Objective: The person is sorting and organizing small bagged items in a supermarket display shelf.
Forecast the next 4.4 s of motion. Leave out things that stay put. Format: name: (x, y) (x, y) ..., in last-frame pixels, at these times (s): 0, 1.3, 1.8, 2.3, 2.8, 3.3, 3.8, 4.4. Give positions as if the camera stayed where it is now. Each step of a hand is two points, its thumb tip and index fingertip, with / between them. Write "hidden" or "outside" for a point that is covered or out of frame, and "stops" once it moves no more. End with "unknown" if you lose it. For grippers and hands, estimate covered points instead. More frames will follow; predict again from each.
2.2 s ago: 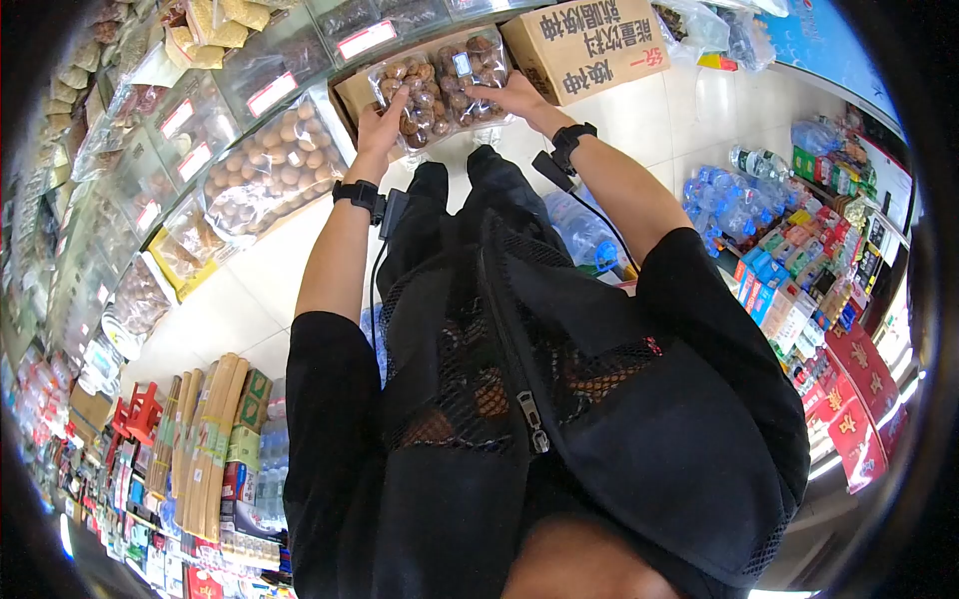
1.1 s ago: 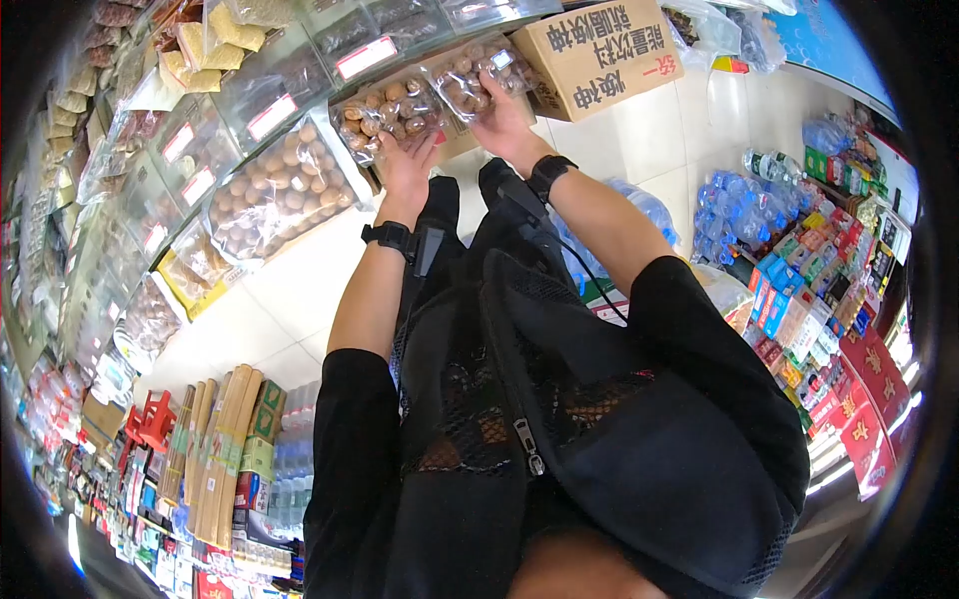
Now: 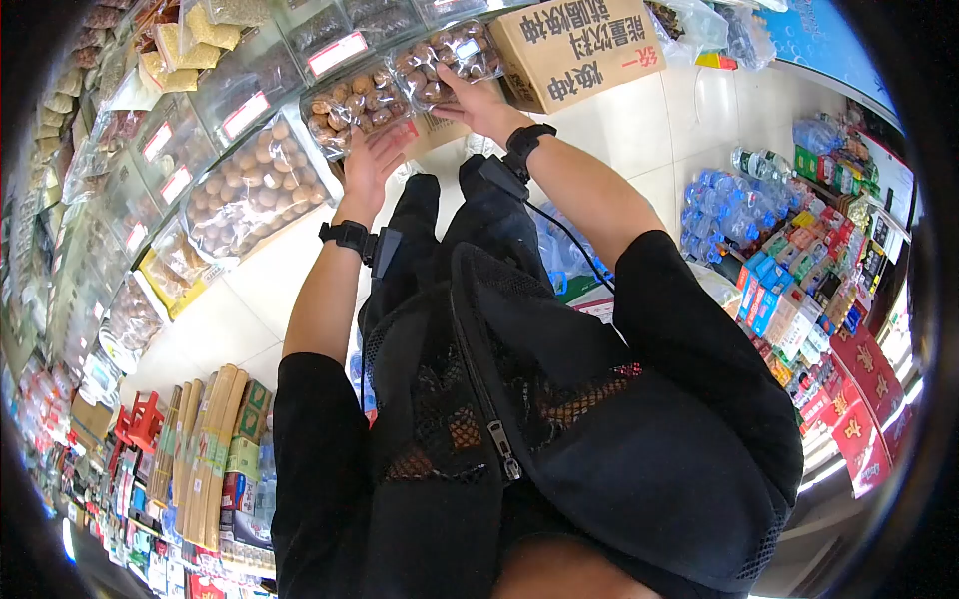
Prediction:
left hand: (354, 122)/(395, 120) (391, 160)/(404, 157) (424, 126)/(428, 131) (467, 118)/(460, 120) (417, 87)/(404, 84) (536, 68)/(517, 71) (558, 58)/(531, 60) (548, 64)/(527, 62)
right hand: (439, 63)/(436, 69) (480, 109)/(473, 117) (560, 130)/(544, 119) (728, 115)/(709, 99) (748, 96)/(729, 82) (663, 59)/(653, 44) (644, 58)/(628, 43) (648, 58)/(633, 44)

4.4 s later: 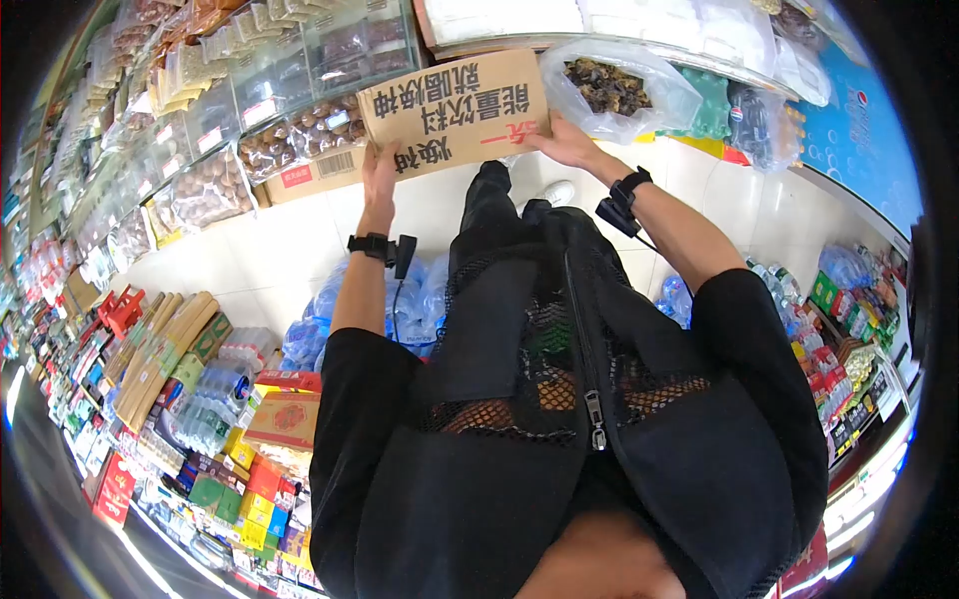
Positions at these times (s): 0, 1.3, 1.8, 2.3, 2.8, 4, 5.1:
left hand: (393, 140)/(390, 133) (765, 217)/(777, 189) (850, 190)/(858, 169) unknown
right hand: (524, 134)/(534, 114) (847, 278)/(845, 261) (890, 267)/(887, 247) unknown

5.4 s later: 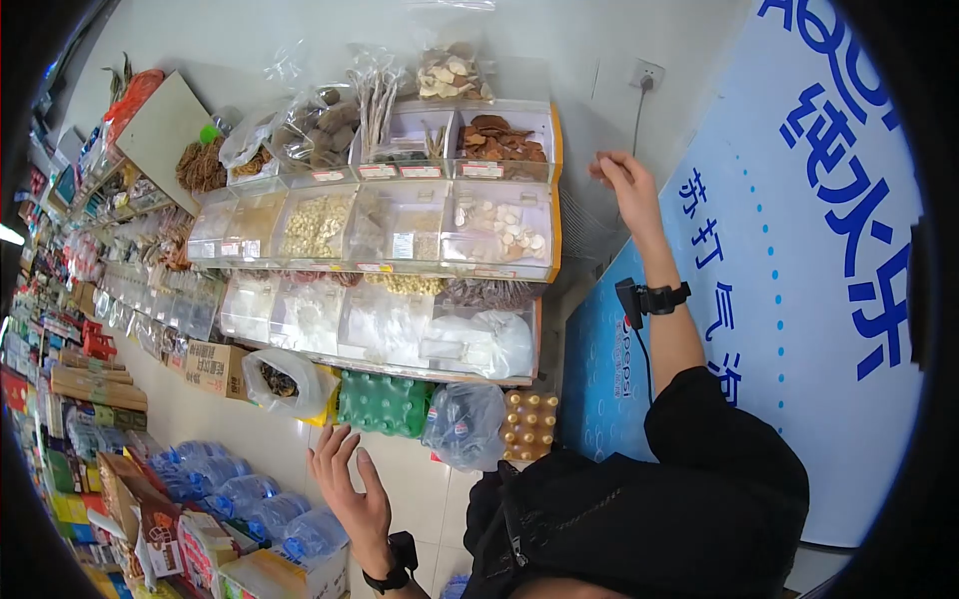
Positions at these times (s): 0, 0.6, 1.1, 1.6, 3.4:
left hand: (361, 451)/(356, 436) (360, 382)/(355, 364) (376, 240)/(357, 212) (432, 142)/(406, 121) unknown
right hand: (605, 159)/(597, 155) (502, 113)/(521, 100) (445, 79)/(481, 72) (455, 80)/(483, 69) unknown

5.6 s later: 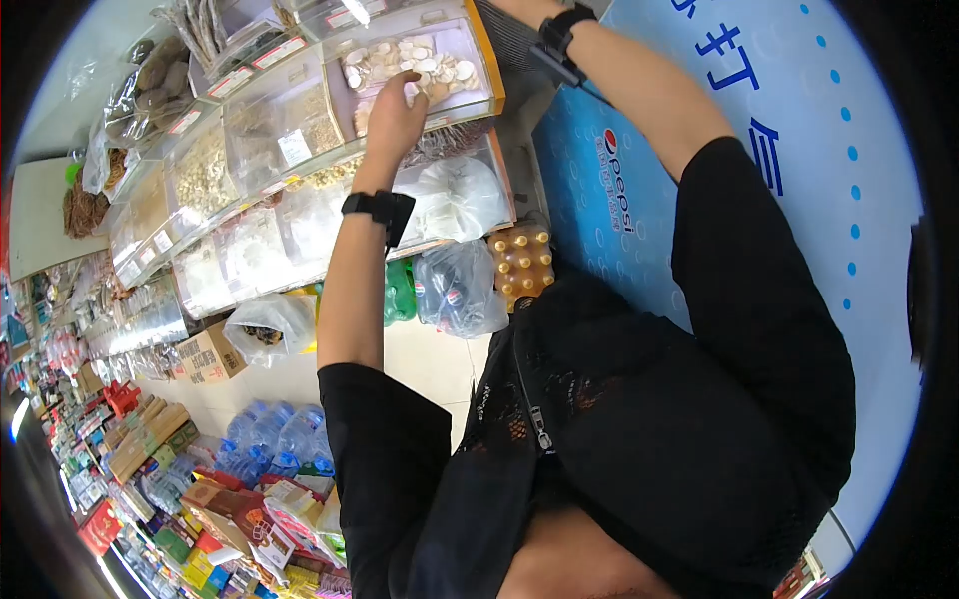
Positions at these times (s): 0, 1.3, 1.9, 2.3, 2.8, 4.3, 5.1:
small clear bag of white round slices: (442, 75) (430, 66) (423, 82) (437, 93) (449, 85) (438, 84) (438, 84)
left hand: (435, 92)/(421, 62) (426, 92)/(410, 66) (423, 85)/(404, 79) (453, 78)/(424, 86) (454, 85)/(453, 56) (376, 110)/(408, 83) (396, 86)/(397, 79)
right hand: outside (452, 43)/(474, 24) (463, 43)/(481, 25) (460, 44)/(473, 27) (456, 43)/(468, 30) (456, 45)/(475, 30) (455, 43)/(488, 20)

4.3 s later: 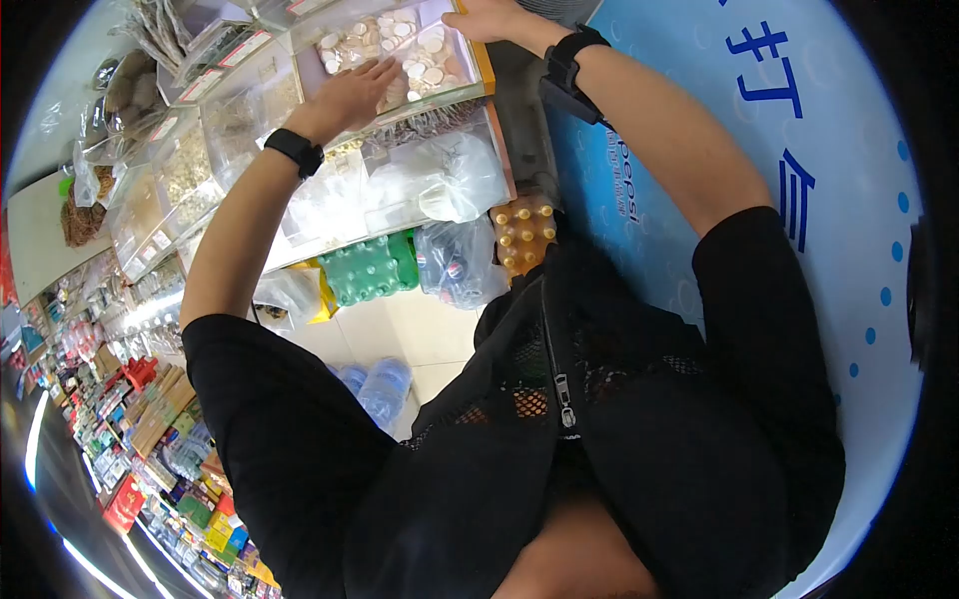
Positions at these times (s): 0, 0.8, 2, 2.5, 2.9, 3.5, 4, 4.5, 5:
small clear zip bag with red strip: hidden hidden hidden hidden (328, 68) (287, 95) (272, 124) (272, 145) (278, 140)
small clear bag of white round slices: hidden hidden hidden hidden hidden (344, 91) (341, 86) (329, 60) (329, 76)
left hand: (360, 95)/(394, 64) (381, 68)/(383, 58) (334, 77)/(348, 61) (338, 80)/(352, 45) (322, 70)/(321, 51) (277, 103)/(262, 107) (273, 139)/(263, 145) (269, 159)/(263, 164) (270, 150)/(265, 157)
right hand: (443, 21)/(467, 0) (441, 19)/outside (440, 17)/outside (448, 18)/outside (443, 18)/outside (438, 23)/(452, 3) (360, 83)/(333, 60) (343, 59)/(351, 52) (350, 82)/(353, 69)

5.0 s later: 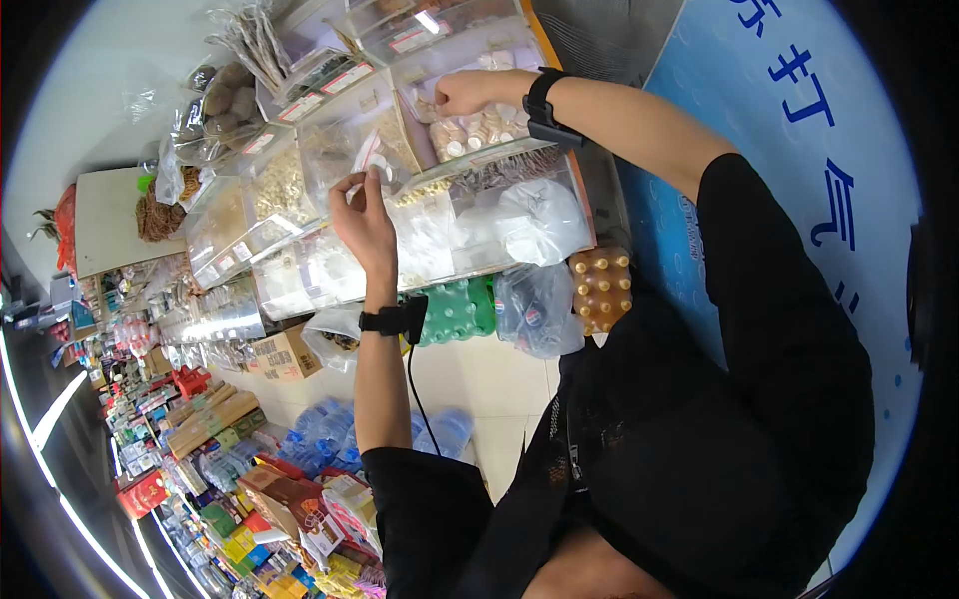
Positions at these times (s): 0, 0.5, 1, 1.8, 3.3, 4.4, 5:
small clear zip bag with red strip: (378, 157) (380, 151) (381, 144) (392, 145) (389, 145) (384, 176) (384, 179)
left hand: (370, 164)/(363, 172) (371, 159)/(366, 166) (371, 150)/(368, 156) (377, 149)/(371, 156) (379, 152)/(372, 159) (378, 185)/(374, 190) (366, 179)/(361, 186)
right hand: (441, 115)/(443, 104) (438, 150)/(433, 122) (454, 82)/(439, 66) (474, 109)/(468, 104) (422, 92)/(421, 85) (429, 98)/(426, 98) (430, 95)/(429, 93)

